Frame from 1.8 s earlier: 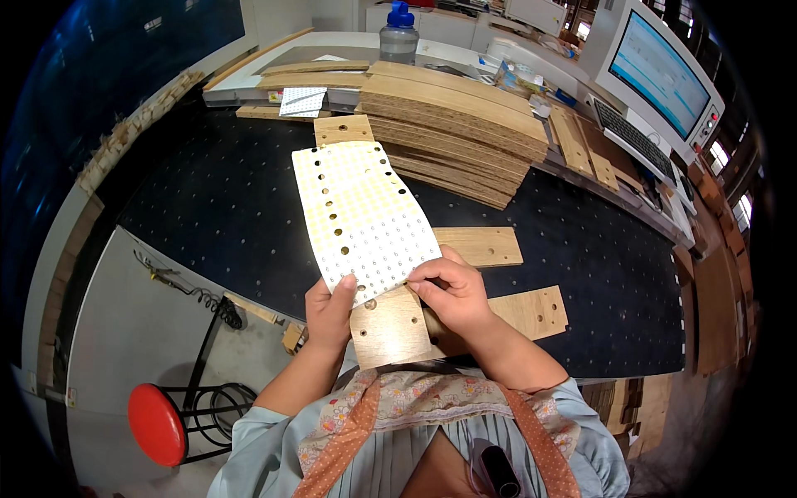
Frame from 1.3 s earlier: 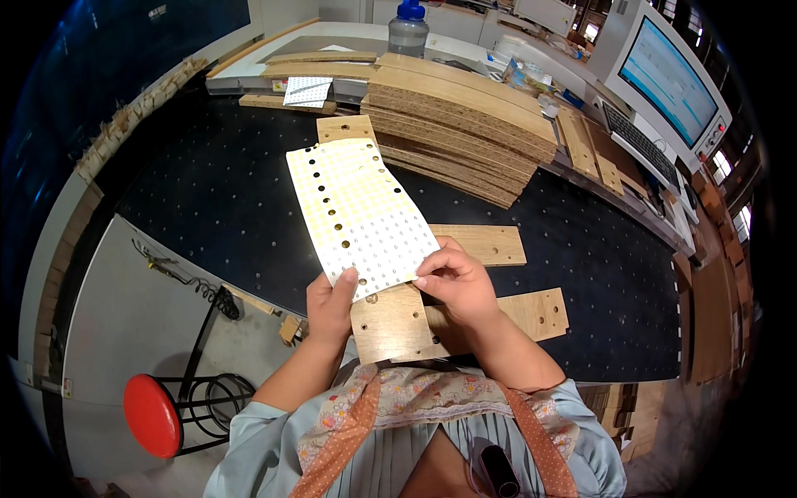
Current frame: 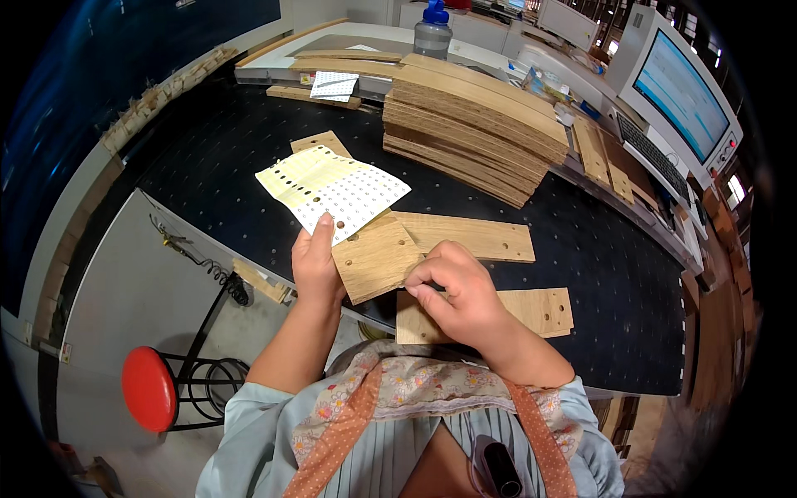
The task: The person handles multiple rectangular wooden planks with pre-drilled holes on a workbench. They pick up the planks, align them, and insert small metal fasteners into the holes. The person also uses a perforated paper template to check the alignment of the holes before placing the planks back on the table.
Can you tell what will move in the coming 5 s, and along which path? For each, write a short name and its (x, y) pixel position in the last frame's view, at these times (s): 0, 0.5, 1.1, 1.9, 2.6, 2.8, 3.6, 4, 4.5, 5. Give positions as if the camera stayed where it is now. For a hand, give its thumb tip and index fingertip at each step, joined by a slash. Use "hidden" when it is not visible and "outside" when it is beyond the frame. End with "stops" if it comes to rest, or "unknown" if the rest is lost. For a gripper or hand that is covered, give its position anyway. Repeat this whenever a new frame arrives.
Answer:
white and yellow sticker sheet: (331, 190) (328, 191) (332, 185) (318, 164) (343, 177) (362, 214) (484, 266) (478, 232) (542, 357) (581, 293)
drilled wooden plank: (351, 219) (346, 219) (348, 213) (331, 182) (531, 266) (583, 320) (591, 314) stops
left hand: (324, 216)/(339, 201) (322, 217)/(335, 203) (323, 211)/(335, 198) (320, 210)/(329, 195) (312, 217)/(322, 192) (332, 222)/(340, 199) (456, 282)/(467, 275) (328, 243)/(335, 229) (371, 261)/(393, 224) (374, 245)/(390, 203)
right hand: (417, 290)/(417, 285) (421, 286)/(419, 281) (411, 282)/(423, 244) (419, 265)/(414, 232) (562, 368)/(564, 350) (583, 395)/(584, 382) (510, 319)/(519, 273) (500, 268)/(503, 259) (531, 399)/(544, 392) (584, 325)/(598, 312)

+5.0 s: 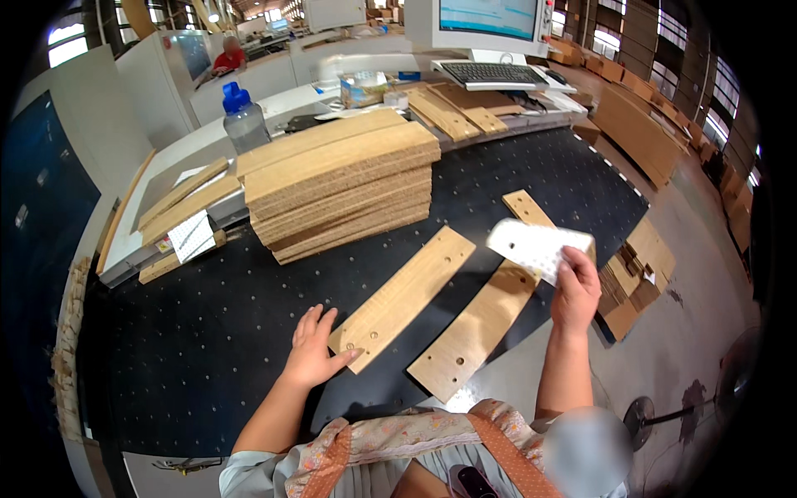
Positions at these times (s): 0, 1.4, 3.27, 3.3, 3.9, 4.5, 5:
white and yellow sticker sheet: (538, 248) (236, 292) (215, 221) (214, 222) (210, 215) (216, 208) (224, 214)
left hand: (351, 354)/(330, 311) (266, 345)/(245, 313) (157, 226)/(157, 223) (157, 226)/(157, 223) (156, 227)/(158, 225) (156, 231)/(158, 227) (165, 236)/(164, 230)
right hand: (560, 267)/(562, 249) (300, 313)/(278, 298) (253, 252)/(251, 233) (253, 253)/(251, 233) (248, 226)/(247, 206) (251, 204)/(250, 192) (255, 260)/(264, 233)

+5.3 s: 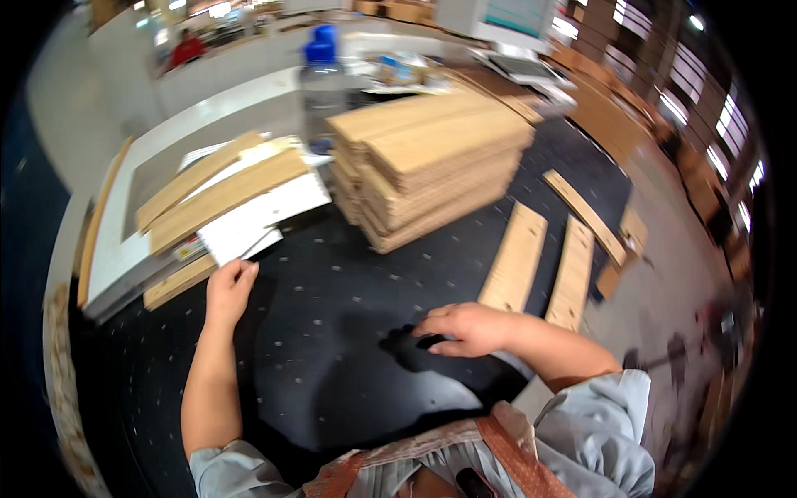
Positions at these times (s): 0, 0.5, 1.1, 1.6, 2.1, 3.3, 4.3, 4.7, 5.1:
drilled wooden plank: (573, 274) (573, 274) (573, 282) (575, 279) (569, 261) (486, 299) (493, 308) (485, 308) (485, 309)
left hand: (256, 271)/(254, 274) (473, 357)/(483, 317) (536, 346)/(535, 307) (544, 341)/(540, 298) (550, 299)/(527, 280) (451, 366)/(447, 352) (450, 369)/(445, 355) (442, 368)/(441, 353) (440, 366)/(441, 354)
right hand: (438, 347)/(421, 329) (588, 341)/(591, 332) (557, 334)/(550, 337) (556, 336)/(547, 337) (582, 331)/(574, 326) (547, 360)/(541, 365) (549, 360)/(552, 366) stops

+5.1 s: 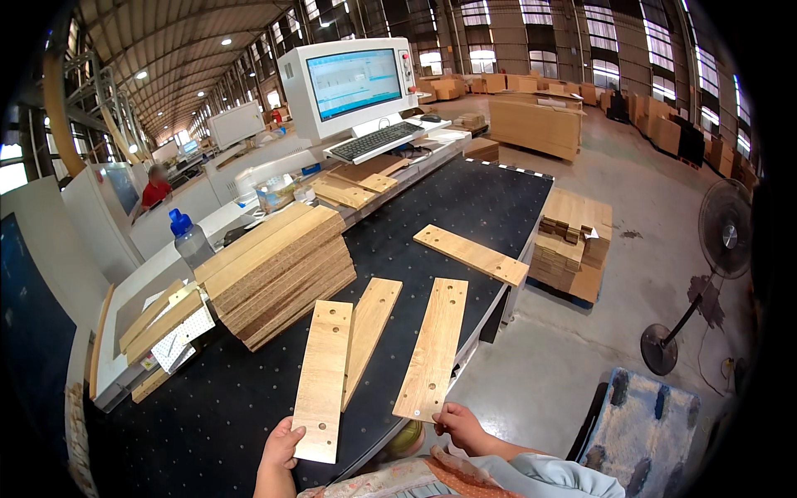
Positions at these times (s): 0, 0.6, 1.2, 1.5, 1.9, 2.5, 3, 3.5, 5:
drilled wooden plank: (324, 380) (324, 379) (325, 380) (325, 378) (327, 381) (325, 380) (324, 381) (407, 371) (425, 365)
drilled wooden plank: (433, 349) (434, 349) (435, 349) (435, 347) (438, 351) (438, 350) (436, 352) (441, 362) (415, 359)
left hand: (304, 429)/(305, 419) (305, 428)/(306, 419) (306, 429)/(306, 419) (306, 429)/(307, 420) (306, 430)/(308, 419) (301, 424)/(307, 418) (299, 424)/(306, 419) (374, 404)/(382, 401) (387, 401)/(382, 394)
right hand: (435, 415)/(441, 420) (435, 414)/(438, 418) (436, 415)/(439, 419) (436, 415)/(438, 420) (440, 416)/(444, 420) (443, 413)/(439, 410) (440, 417)/(437, 413) (435, 425)/(428, 425) (422, 415)/(423, 413)

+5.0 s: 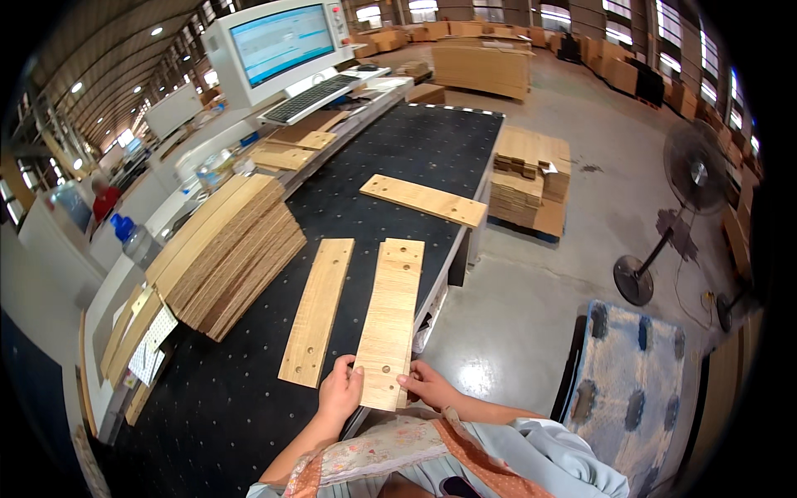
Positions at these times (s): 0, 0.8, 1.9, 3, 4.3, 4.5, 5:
drilled wooden plank: (391, 324) (373, 321) (366, 320) (381, 320) (357, 326) (357, 329) (347, 307)
drilled wooden plank: (380, 319) (399, 330) (384, 329) (404, 307) (365, 331) (368, 333) (357, 314)
left hand: (360, 369)/(353, 361) (331, 361)/(335, 355) (336, 369)/(339, 362) (364, 400)/(362, 372) (340, 402)/(314, 397) (338, 413)/(299, 411) (406, 324)/(383, 310)
right hand: (398, 377)/(400, 374) (410, 368)/(408, 379) (384, 385)/(384, 381) (386, 381)/(386, 373) (392, 247)/(371, 233) (433, 200)/(419, 182) (474, 211)/(468, 220)

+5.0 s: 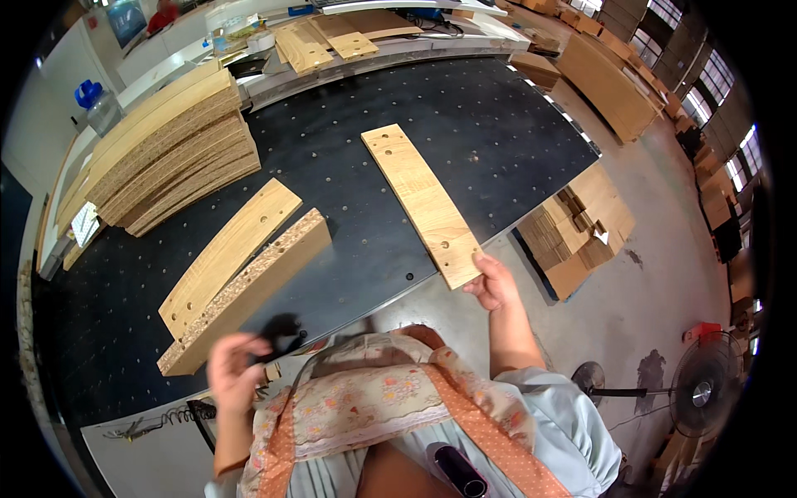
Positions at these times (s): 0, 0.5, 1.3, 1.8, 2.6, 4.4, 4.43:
drilled wooden plank: (423, 202) (376, 245) (300, 302) (303, 307) (293, 308) (385, 251) (385, 250)
left hand: (264, 368)/(250, 337) (341, 331)/(336, 319) (223, 389)/(213, 374) (233, 397)/(223, 387) (230, 399)/(224, 398) (358, 351)/(355, 333) (359, 350)/(355, 332)
right hand: (478, 252)/(465, 254) (397, 351)/(379, 346) (368, 244)/(358, 226) (377, 238)/(370, 221) (365, 243)/(357, 225) (419, 169)/(418, 152) (420, 168)/(420, 150)

